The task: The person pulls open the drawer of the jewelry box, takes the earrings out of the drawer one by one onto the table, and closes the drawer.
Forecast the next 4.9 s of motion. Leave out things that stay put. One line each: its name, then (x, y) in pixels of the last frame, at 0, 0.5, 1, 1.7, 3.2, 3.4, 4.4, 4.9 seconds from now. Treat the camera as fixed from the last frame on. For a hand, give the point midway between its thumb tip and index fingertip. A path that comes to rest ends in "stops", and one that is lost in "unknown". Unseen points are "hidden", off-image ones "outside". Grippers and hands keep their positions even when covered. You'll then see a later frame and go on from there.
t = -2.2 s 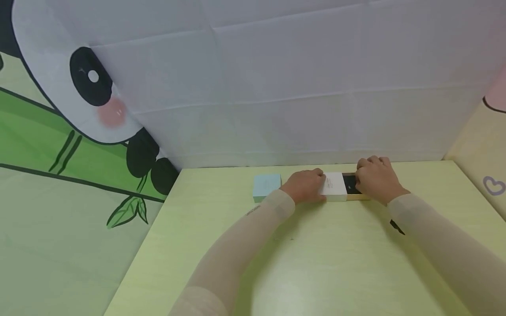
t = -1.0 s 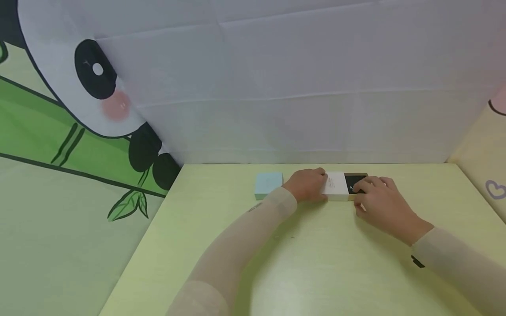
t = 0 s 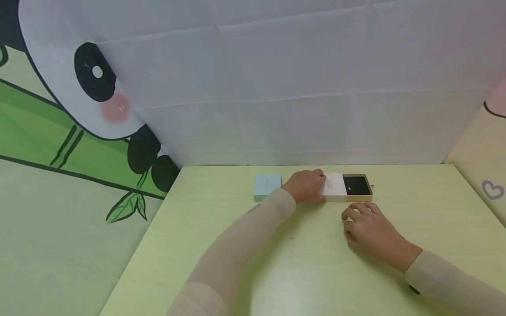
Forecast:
right hand: (341, 233) (343, 218) (346, 192) (343, 188) (340, 190) (341, 189) (348, 186) (356, 188)

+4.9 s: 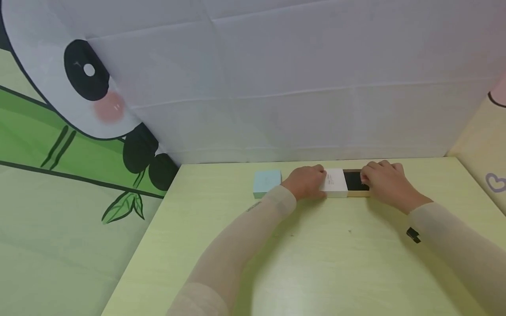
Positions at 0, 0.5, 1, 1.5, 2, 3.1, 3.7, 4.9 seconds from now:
right hand: (357, 184) (363, 198) (366, 219) (366, 236) (367, 238) (366, 187) (368, 178) (367, 177)

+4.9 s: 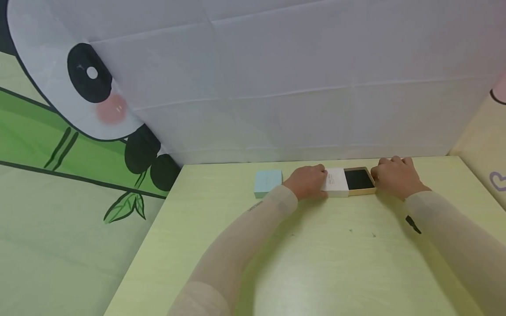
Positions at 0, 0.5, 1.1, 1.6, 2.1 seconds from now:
tan jewelry box drawer with black lining: (360, 181) (359, 181) (353, 185) (351, 192) hidden
left hand: (318, 185) (317, 186) (317, 188) (316, 194) (315, 198)
right hand: (369, 182) (366, 183) (355, 186) (350, 193) (340, 197)

